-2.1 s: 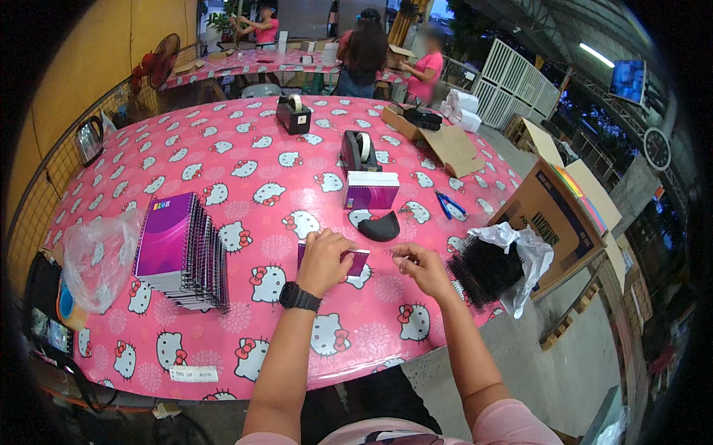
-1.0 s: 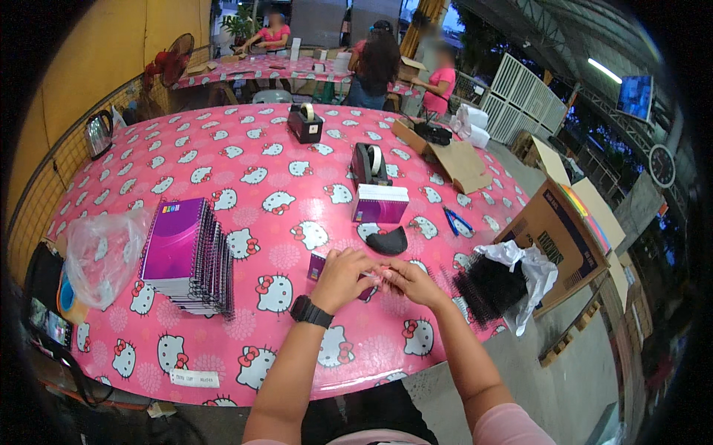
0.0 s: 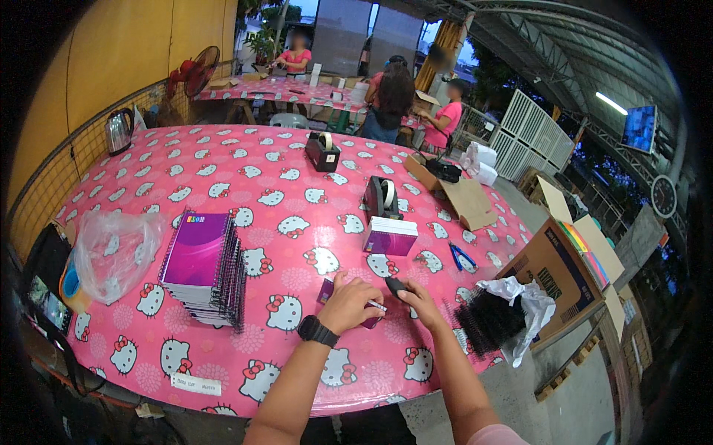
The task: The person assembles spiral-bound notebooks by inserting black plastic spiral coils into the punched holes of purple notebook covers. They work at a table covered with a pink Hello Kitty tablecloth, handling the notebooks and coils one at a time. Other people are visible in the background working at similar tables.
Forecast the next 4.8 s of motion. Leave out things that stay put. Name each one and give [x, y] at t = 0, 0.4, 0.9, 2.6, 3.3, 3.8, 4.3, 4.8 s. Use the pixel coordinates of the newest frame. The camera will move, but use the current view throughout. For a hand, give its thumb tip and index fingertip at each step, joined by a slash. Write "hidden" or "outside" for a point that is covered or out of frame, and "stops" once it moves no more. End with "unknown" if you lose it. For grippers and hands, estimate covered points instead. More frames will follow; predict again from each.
purple notebook: [352, 304] [349, 303] [350, 301] [325, 300] [336, 307] [346, 323] stops
black spiral coil: hidden hidden hidden [327, 292] [343, 295] hidden hidden hidden
black curved tool: [399, 289] [396, 313] [387, 307] [341, 275] [362, 280] [368, 278] stops
left hand: [385, 317]/[378, 304] [371, 319]/[364, 307] [371, 319]/[374, 290] [307, 276]/[309, 263] [316, 280]/[321, 272] [335, 290]/[335, 287] stops
right hand: [398, 292]/[394, 283] [415, 315]/[394, 307] [391, 305]/[383, 302] [347, 280]/[337, 277] [358, 279]/[371, 262] [339, 294]/[341, 284] [336, 290]/[340, 289] [342, 283]/[343, 288]

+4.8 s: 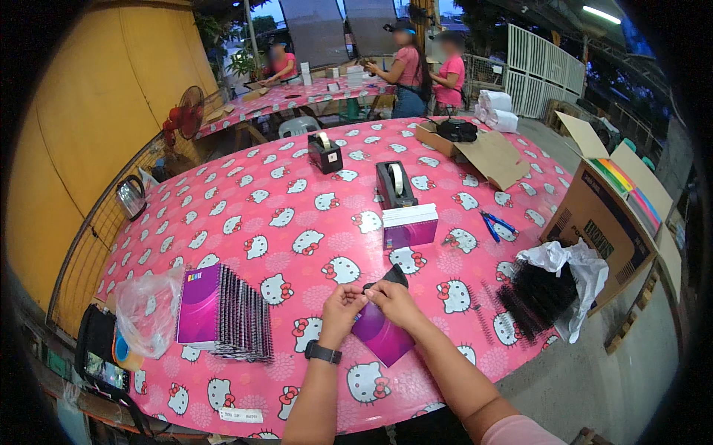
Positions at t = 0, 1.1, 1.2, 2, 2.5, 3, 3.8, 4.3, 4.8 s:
left hand: [365, 297]/[361, 291] [363, 301]/[364, 306] stops
right hand: [366, 291]/[370, 294] [296, 401]/[263, 386] [315, 354]/[294, 338] [476, 202]/[485, 207] [476, 209]/[489, 182] [412, 230]/[421, 183] [402, 228]/[411, 187] [389, 236]/[393, 201] [372, 255]/[367, 228]

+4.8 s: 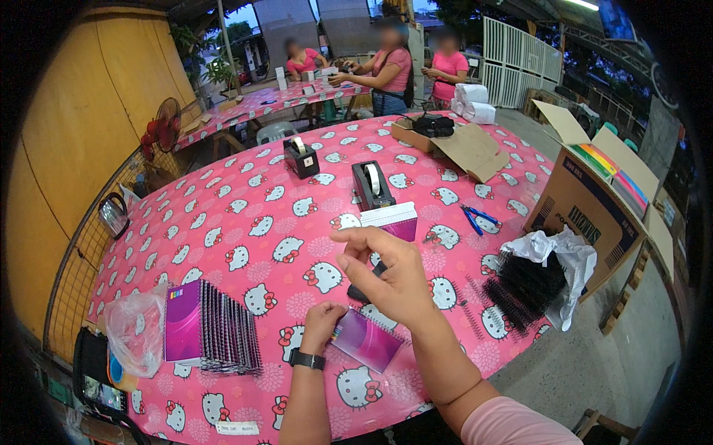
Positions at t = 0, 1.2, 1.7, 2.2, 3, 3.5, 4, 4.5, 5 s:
right hand: [346, 261]/[338, 235] [377, 225]/[407, 178] [374, 228]/[404, 181] [370, 280]/[362, 242] outside outside outside outside outside

